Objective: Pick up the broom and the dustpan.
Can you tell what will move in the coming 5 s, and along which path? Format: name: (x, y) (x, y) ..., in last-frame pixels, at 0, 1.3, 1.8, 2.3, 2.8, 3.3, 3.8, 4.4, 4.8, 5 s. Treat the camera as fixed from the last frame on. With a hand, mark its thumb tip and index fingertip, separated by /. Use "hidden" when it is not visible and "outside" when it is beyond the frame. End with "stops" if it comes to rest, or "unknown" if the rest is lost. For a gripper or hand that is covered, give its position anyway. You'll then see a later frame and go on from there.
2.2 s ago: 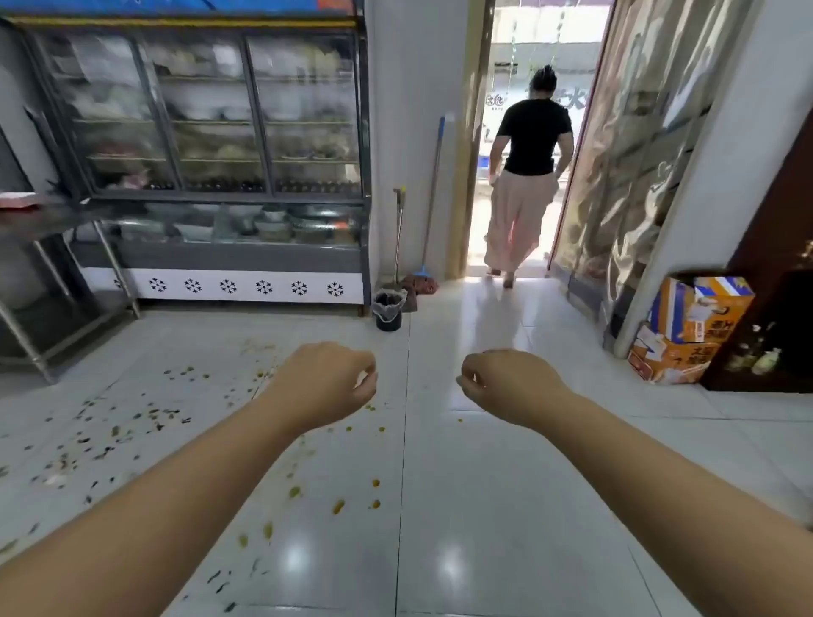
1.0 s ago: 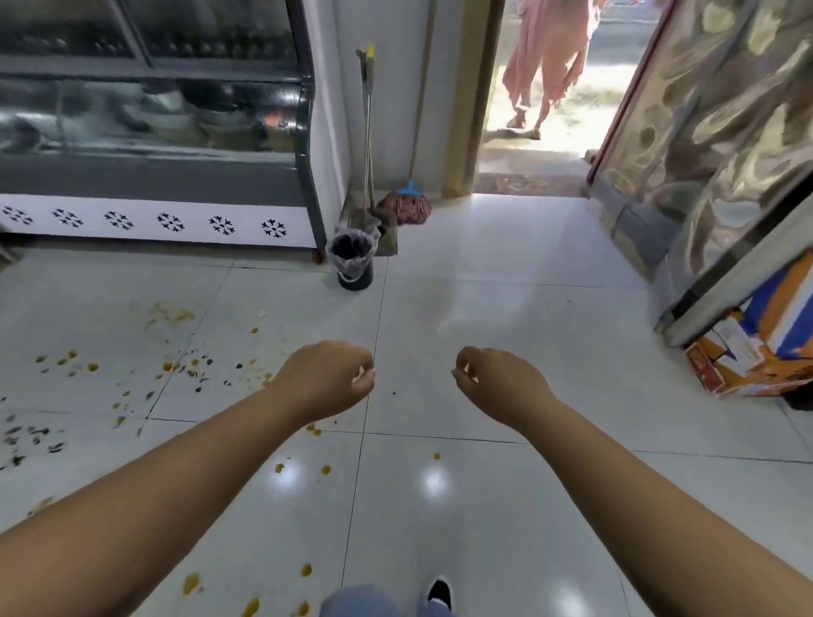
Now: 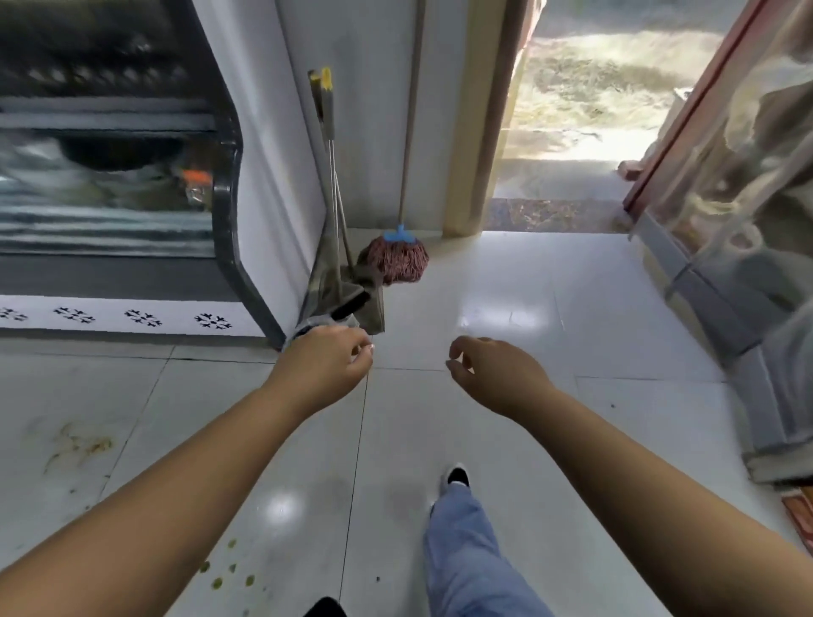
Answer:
grey broom with yellow loop handle: (334, 197) (334, 197) (327, 197) (327, 207) (344, 232) (360, 263) (399, 252) (460, 251) (465, 268) (461, 273)
left hand: (365, 338)/(366, 343) (328, 81)/(326, 87) (319, 86)/(319, 93) (325, 112)/(332, 108) (350, 128)/(363, 122) (390, 162)/(400, 157) (422, 178)/(433, 172) (482, 182)/(492, 176) (495, 188)/(500, 187) (498, 183)/(500, 183)
right hand: (446, 352)/(447, 344) (357, 76)/(360, 86) (321, 72)/(311, 75) (319, 93)/(326, 94) (334, 116)/(349, 134) (379, 181)/(384, 175) (425, 172)/(433, 169) (514, 166)/(494, 173) (544, 154)/(517, 160) (531, 152)/(516, 160)

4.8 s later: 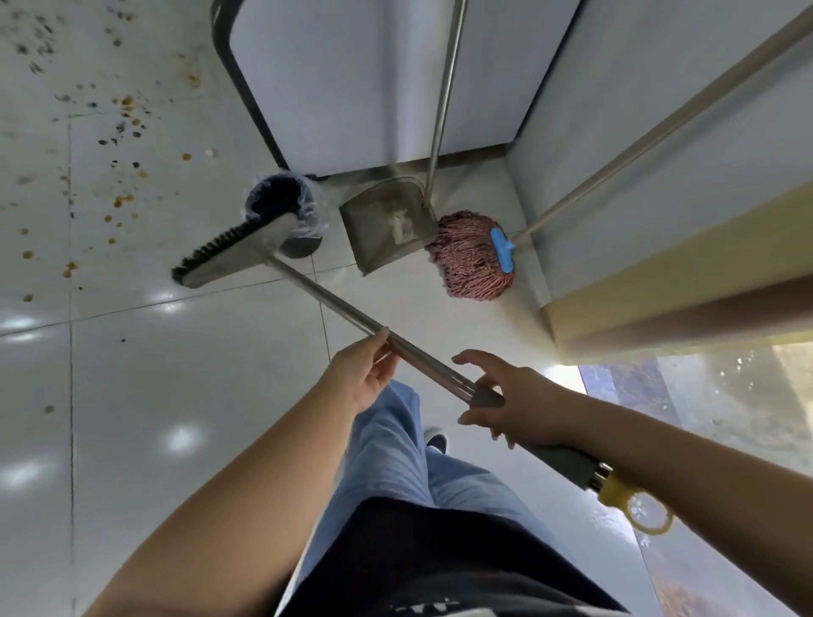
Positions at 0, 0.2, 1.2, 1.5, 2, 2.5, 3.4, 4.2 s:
grey broom with yellow loop handle: (394, 341) (378, 336) (456, 190) (542, 117) (587, 36) (600, 10) (520, 12) (399, 92)
grey long-handled dustpan: (391, 223) (391, 223) (391, 223) (391, 223) (398, 208) (398, 208) (399, 256) (328, 340)
left hand: (392, 333)/(396, 343) (390, 335)/(388, 339) (424, 133)/(434, 143) (481, 5)/(489, 32) outside outside outside (112, 130)/(105, 149)
right hand: (456, 415)/(445, 360) (449, 385)/(448, 359) (497, 186)/(523, 207) (550, 94)/(574, 115) (583, 16)/(623, 14) outside outside (392, 66)/(415, 19)

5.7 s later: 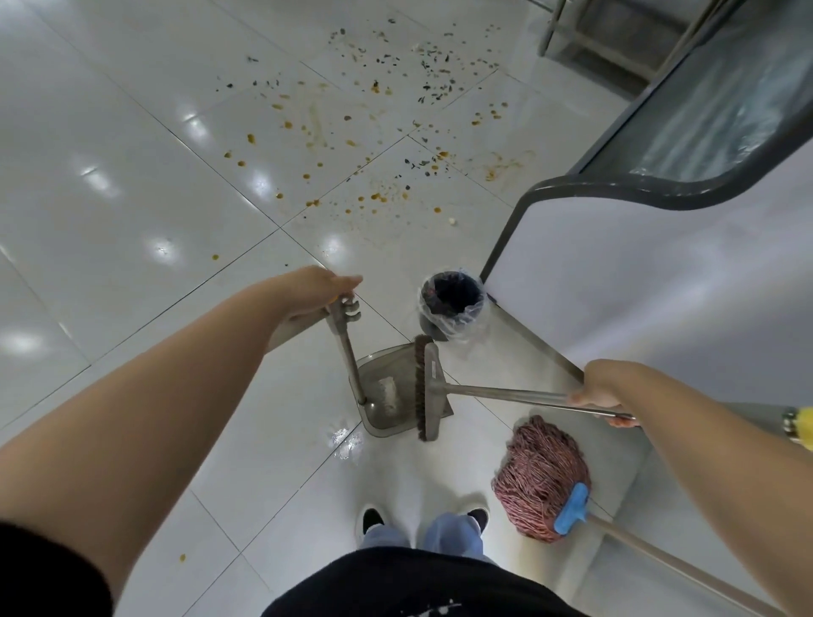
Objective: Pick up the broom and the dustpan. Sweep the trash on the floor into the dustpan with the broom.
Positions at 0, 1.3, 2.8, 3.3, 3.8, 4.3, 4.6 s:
grey broom with yellow loop handle: (553, 399) (534, 417) (404, 231) (374, 162) (343, 129) (296, 101) (266, 96)
grey long-handled dustpan: (391, 387) (377, 390) (306, 222) (277, 114) (236, 66) (191, 39) (166, 26)
left hand: (363, 272)/(355, 302) (365, 363)/(342, 384) (240, 228)/(229, 240) (230, 120)/(221, 132) (186, 63)/(179, 69) (155, 38)/(154, 56) (135, 27)/(132, 34)
right hand: (569, 398)/(601, 396) (557, 419)/(593, 428) (430, 240)/(446, 256) (392, 184)/(403, 189) (360, 138)/(367, 145) (319, 103)/(326, 103) (281, 99)/(292, 100)

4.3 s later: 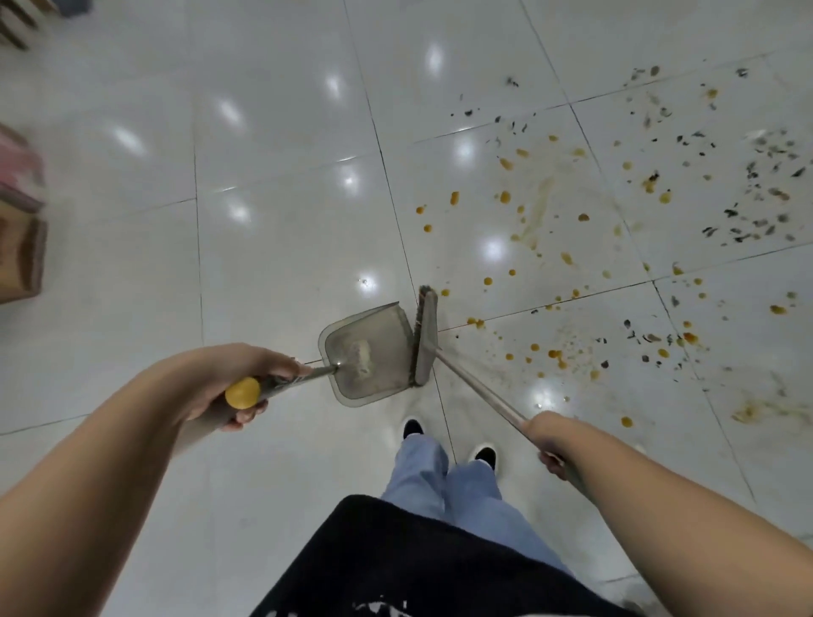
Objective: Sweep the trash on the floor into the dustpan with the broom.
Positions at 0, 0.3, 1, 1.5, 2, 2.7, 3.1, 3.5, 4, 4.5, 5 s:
grey broom with yellow loop handle: (493, 399) (455, 367) (502, 367) (536, 381) (543, 396) (522, 385) (531, 375) (638, 360) (780, 393) outside outside
grey long-handled dustpan: (367, 356) (345, 314) (368, 318) (402, 355) (414, 353) (363, 303) (440, 256) (608, 231) outside outside outside
left hand: (306, 374)/(296, 390) (298, 318)/(288, 332) (329, 268)/(310, 339) (336, 247)/(335, 296) (359, 295)/(360, 366) (322, 215)/(290, 291) (409, 177)/(354, 262) (593, 136)/(506, 220) outside/(724, 178) outside outside
right hand: (524, 427)/(533, 448) (473, 386)/(484, 413) (529, 397)/(534, 420) (564, 413)/(571, 438) (564, 431)/(569, 458) (555, 413)/(573, 445) (564, 395)/(577, 405) (685, 380)/(677, 383) outside outside outside

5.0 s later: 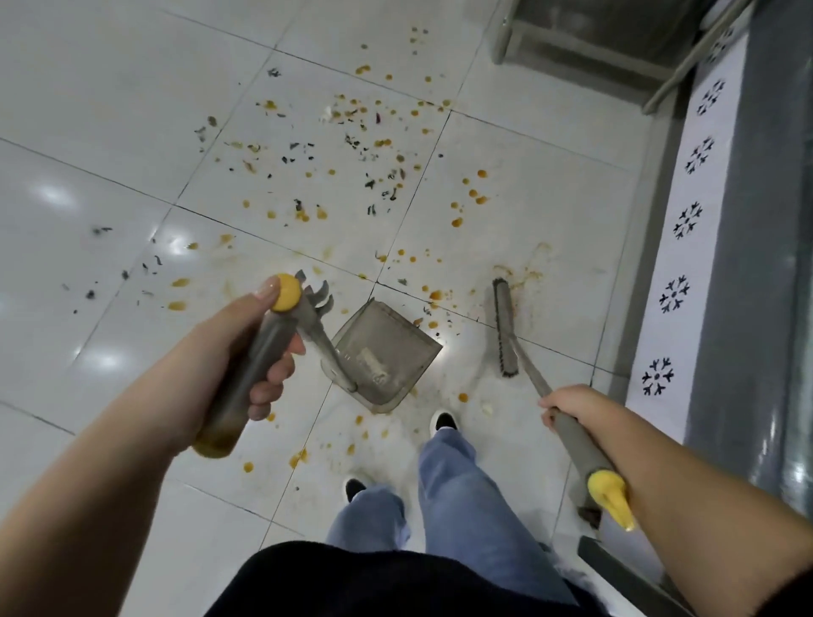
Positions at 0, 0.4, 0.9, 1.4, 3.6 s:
grey broom with yellow loop handle: (539, 382) (533, 344) (448, 331) (442, 346) (335, 473)
grey long-handled dustpan: (380, 356) (409, 291) (344, 274) (210, 340) outside
left hand: (287, 281)/(298, 351) (294, 247)/(315, 318) (191, 254)/(238, 328) (35, 349)/(124, 405) outside
right hand: (541, 406)/(549, 412) (539, 350)/(539, 355) (454, 338)/(459, 342) (451, 356)/(453, 365) (348, 466)/(342, 486)

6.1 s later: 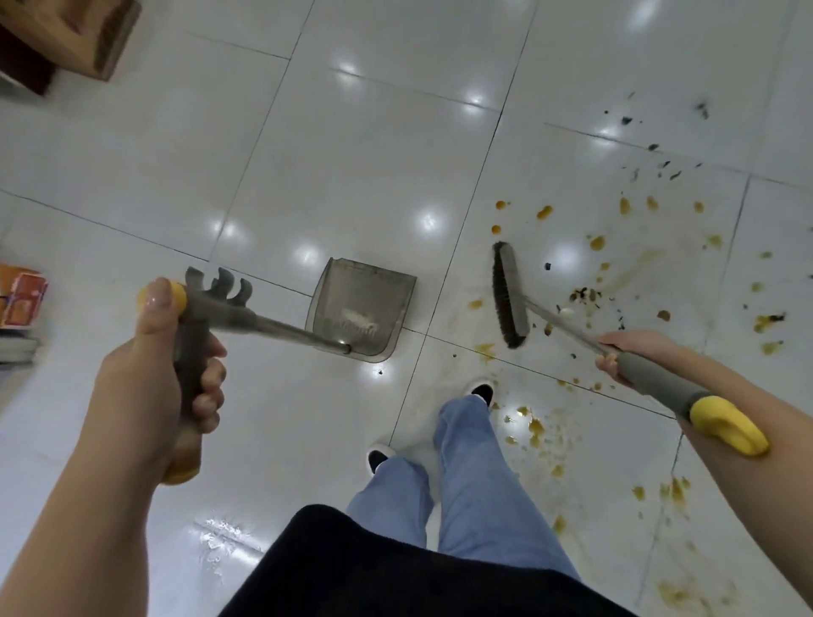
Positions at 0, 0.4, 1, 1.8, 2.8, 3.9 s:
grey broom with yellow loop handle: (584, 338) (663, 305) (725, 253) outside outside outside
grey long-handled dustpan: (360, 310) (511, 199) (512, 9) outside outside outside
left hand: (151, 277)/(213, 348) (311, 93)/(344, 193) outside outside outside outside
right hand: (595, 337)/(599, 349) (673, 305)/(674, 321) (740, 260)/(732, 266) (786, 2)/(786, 5) outside outside

